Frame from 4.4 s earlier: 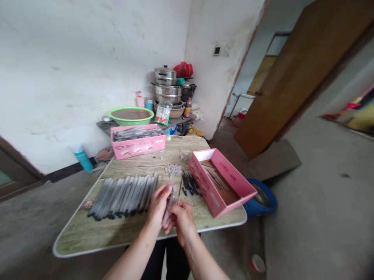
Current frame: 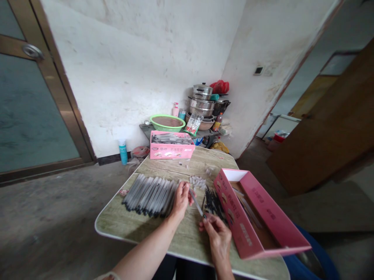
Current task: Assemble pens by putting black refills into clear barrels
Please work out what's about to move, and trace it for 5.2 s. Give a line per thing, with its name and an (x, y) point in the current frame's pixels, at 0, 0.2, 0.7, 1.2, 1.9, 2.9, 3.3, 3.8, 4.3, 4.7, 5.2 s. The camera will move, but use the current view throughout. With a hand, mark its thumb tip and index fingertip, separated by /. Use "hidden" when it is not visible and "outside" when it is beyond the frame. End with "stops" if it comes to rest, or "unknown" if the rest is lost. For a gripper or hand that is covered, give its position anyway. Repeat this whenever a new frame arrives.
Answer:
clear pen with black refill: (197, 204) (197, 204) (197, 204) (199, 204) (199, 202) (199, 202) (200, 203) (200, 203) (204, 207) (209, 205) (213, 206)
left hand: (189, 184)/(190, 187) (189, 184)/(190, 187) (189, 185)/(190, 188) (190, 186)/(191, 189) (190, 186)/(191, 189) (191, 186)/(192, 189) (192, 187)/(192, 190) (193, 187)/(193, 191) (195, 189)/(195, 191) (191, 188)/(191, 183) (197, 189)/(197, 184)
right hand: (205, 220)/(204, 218) (204, 220)/(205, 220) (204, 219)/(205, 219) (206, 219)/(207, 217) (211, 216)/(207, 217) (212, 216)/(208, 217) (211, 217)/(207, 218) (210, 217)/(206, 226) (217, 216)/(209, 226) (213, 217)/(208, 228) (218, 216)/(211, 223)

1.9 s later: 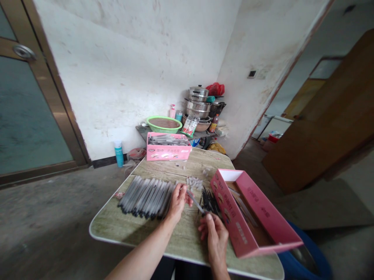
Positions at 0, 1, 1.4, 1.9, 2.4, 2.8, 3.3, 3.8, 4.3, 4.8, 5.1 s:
clear pen with black refill: (196, 202) (196, 202) (196, 203) (196, 203) (201, 207) (207, 206) (212, 208) (210, 207) (206, 205) (203, 206) (202, 206)
left hand: (187, 186)/(188, 189) (188, 187)/(188, 190) (188, 187)/(188, 190) (189, 188)/(189, 192) (191, 190)/(191, 191) (188, 189)/(187, 184) (194, 189)/(194, 185) (194, 190)/(194, 187) (188, 185)/(189, 182) stops
right hand: (208, 216)/(203, 217) (208, 216)/(204, 217) (207, 217)/(204, 218) (207, 217)/(203, 226) (213, 216)/(205, 227) (209, 217)/(204, 228) (214, 215)/(207, 223) (214, 216)/(207, 223) (212, 217)/(206, 225) (210, 217)/(205, 228) (209, 217)/(204, 229)

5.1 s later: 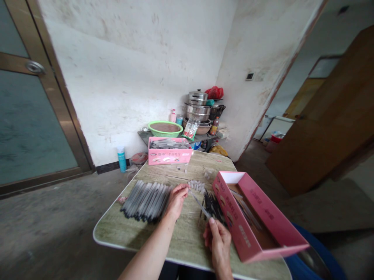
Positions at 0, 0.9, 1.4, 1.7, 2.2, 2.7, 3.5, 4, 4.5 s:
clear pen with black refill: (203, 208) (200, 206) (201, 206) (198, 206) (181, 201) stops
left hand: (189, 189)/(189, 187) (192, 191)/(192, 188) (193, 191)/(194, 189) (193, 190)/(195, 186) (174, 183)/(176, 180) (179, 189)/(183, 186) (194, 205)/(200, 203) stops
right hand: (211, 220)/(207, 233) (208, 219)/(205, 237) (210, 219)/(205, 241) (206, 219)/(203, 237) (208, 218)/(201, 231) (207, 217)/(202, 234) (243, 213)/(247, 212) unknown

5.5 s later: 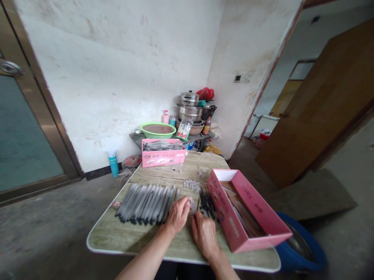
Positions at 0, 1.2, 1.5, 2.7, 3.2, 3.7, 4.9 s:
clear pen barrel: (191, 204) (181, 197) (181, 197) (172, 192) (173, 191) (174, 194) (185, 199)
black pen refill: hidden hidden (202, 208) (192, 212) (192, 213) (193, 213) (196, 212)
left hand: (189, 202)/(194, 205) (182, 195)/(185, 197) (182, 194)/(184, 196) (171, 189)/(175, 191) (172, 189)/(177, 191) (174, 188)/(177, 191) (188, 197)/(187, 196)
right hand: (194, 216)/(194, 222) (208, 213)/(206, 209) (206, 213)/(203, 212) (206, 230)/(203, 231) (205, 229)/(202, 231) (207, 226)/(204, 229) (205, 214)/(201, 212)

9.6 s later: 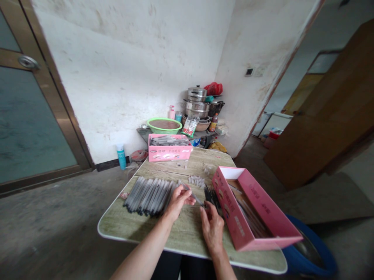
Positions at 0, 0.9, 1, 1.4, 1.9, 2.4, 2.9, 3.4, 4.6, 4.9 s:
clear pen barrel: (194, 197) (194, 198) (194, 198) (194, 198) (202, 196) (203, 195) (202, 195) (202, 195) (195, 195) (195, 195)
left hand: (191, 191)/(190, 190) (192, 192)/(191, 190) (192, 192)/(191, 191) (193, 193)/(193, 191) (177, 176)/(181, 172) (179, 182)/(184, 184) (191, 182)/(192, 182) (192, 181)/(191, 176) (187, 180)/(185, 177) (188, 180)/(186, 178)
right hand: (204, 209)/(204, 204) (204, 209)/(201, 213) (204, 209)/(201, 216) (202, 209)/(200, 214) (206, 207)/(204, 207) (208, 206)/(206, 206) (207, 207)/(205, 207) (207, 207)/(205, 206) (204, 208)/(201, 207) (204, 209)/(201, 207)

